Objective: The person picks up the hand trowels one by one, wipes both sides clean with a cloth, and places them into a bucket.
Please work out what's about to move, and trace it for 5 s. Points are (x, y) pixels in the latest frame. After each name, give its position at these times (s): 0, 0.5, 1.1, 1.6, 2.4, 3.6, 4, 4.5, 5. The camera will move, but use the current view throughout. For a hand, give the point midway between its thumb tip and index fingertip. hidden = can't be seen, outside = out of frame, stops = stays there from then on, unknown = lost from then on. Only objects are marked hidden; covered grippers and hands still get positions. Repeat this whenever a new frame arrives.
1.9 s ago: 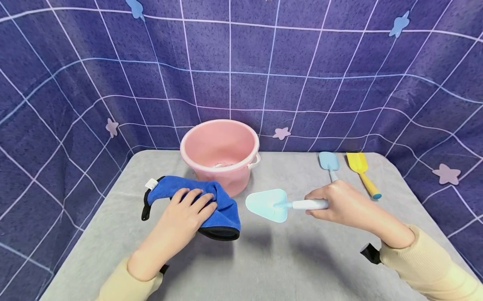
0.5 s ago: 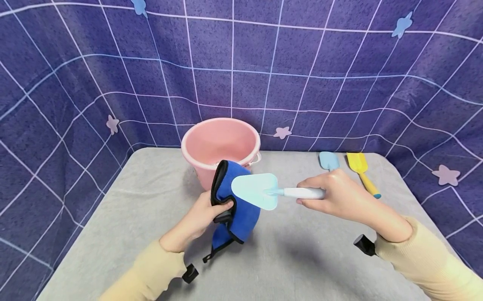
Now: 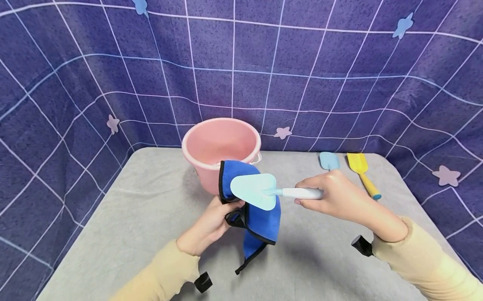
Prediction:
blue cloth with black trim: (255, 213) (261, 217) (260, 217) (245, 211) (226, 209) hidden (213, 214) (246, 220) (265, 221)
light blue pointed trowel: (274, 191) (274, 195) (273, 197) (279, 197) (282, 202) (283, 205) (282, 203) (280, 202) (278, 201)
left hand: (239, 198) (243, 201) (240, 203) (230, 197) (211, 198) unknown
right hand: (292, 200) (291, 202) (291, 206) (297, 205) (301, 209) (301, 211) (301, 210) (299, 208) (296, 207)

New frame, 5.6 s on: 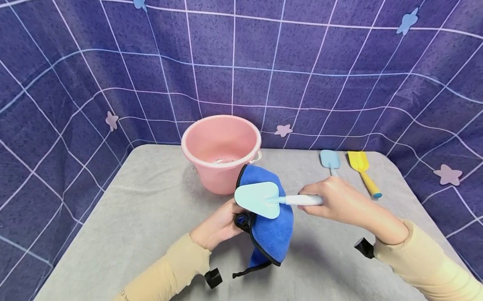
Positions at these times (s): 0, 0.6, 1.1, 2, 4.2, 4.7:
blue cloth with black trim: (267, 222) (265, 222) (257, 219) (245, 215) hidden hidden
light blue pointed trowel: (277, 200) (277, 199) (279, 199) (284, 200) (289, 204) (289, 203)
left hand: (250, 204) (248, 204) (241, 204) (231, 198) unknown
right hand: (296, 206) (296, 207) (298, 206) (304, 206) (309, 209) (309, 208)

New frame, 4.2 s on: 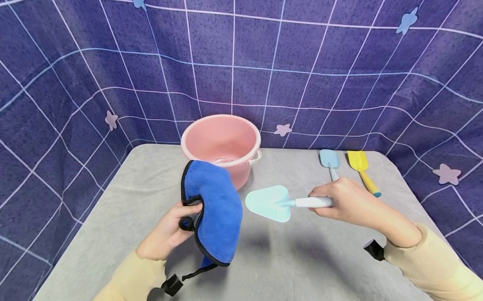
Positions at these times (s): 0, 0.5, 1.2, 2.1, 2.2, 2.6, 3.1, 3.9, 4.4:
blue cloth with black trim: hidden hidden (234, 218) (257, 221) (260, 222) (264, 223) (266, 223) (254, 220) (246, 216)

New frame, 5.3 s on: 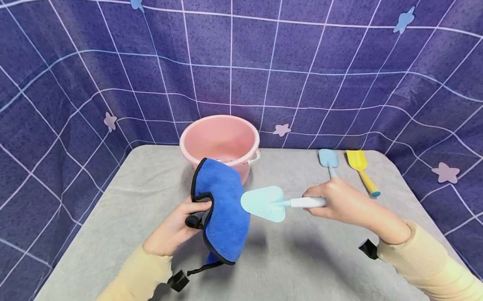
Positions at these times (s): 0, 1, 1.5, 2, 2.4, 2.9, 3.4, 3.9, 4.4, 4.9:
blue cloth with black trim: (223, 212) (206, 213) (202, 206) (212, 208) (221, 210) (227, 215) (234, 217) (237, 219) stops
light blue pointed trowel: (283, 203) (284, 204) (282, 195) (280, 167) (269, 148) (255, 139) (240, 142) (231, 148) (229, 153) (224, 158)
left hand: (209, 198) (191, 203) (189, 202) (206, 208) (209, 210) (220, 214) (228, 216) (232, 218) stops
right hand: (302, 208) (302, 209) (301, 203) (295, 178) (283, 160) (267, 147) (250, 147) (240, 149) (229, 152) (225, 156)

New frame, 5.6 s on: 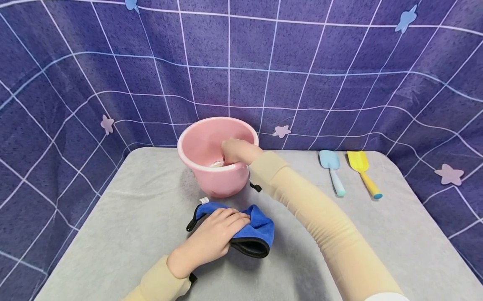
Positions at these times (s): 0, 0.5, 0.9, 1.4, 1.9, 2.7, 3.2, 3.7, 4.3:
blue cloth with black trim: (240, 227) (239, 227) (237, 224) (230, 223) (229, 224) (229, 225) (227, 225) (226, 223) (223, 221)
left hand: (235, 225) (234, 225) (231, 223) (223, 223) (222, 223) (222, 224) (221, 224) (219, 223) (217, 221)
right hand: (223, 161) (227, 159) (234, 149) (273, 137) (308, 150) (331, 169) (332, 178) (333, 183) (336, 181)

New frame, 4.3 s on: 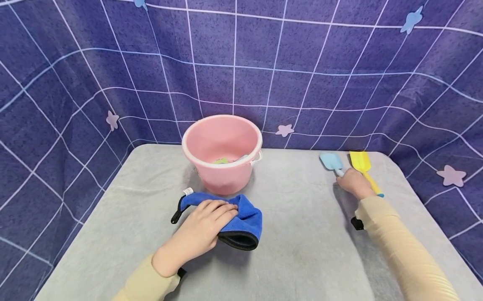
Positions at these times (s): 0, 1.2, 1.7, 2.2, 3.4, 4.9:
blue cloth with black trim: (226, 217) (217, 210) (215, 206) (214, 195) (226, 179) (246, 187)
light blue square trowel: (338, 171) (347, 169) (347, 166) (342, 168) (313, 194) (299, 214)
left hand: (221, 217) (214, 208) (212, 204) (210, 194) (225, 176) (254, 198)
right hand: (338, 181) (349, 177) (352, 175) (345, 174) (316, 192) (303, 210)

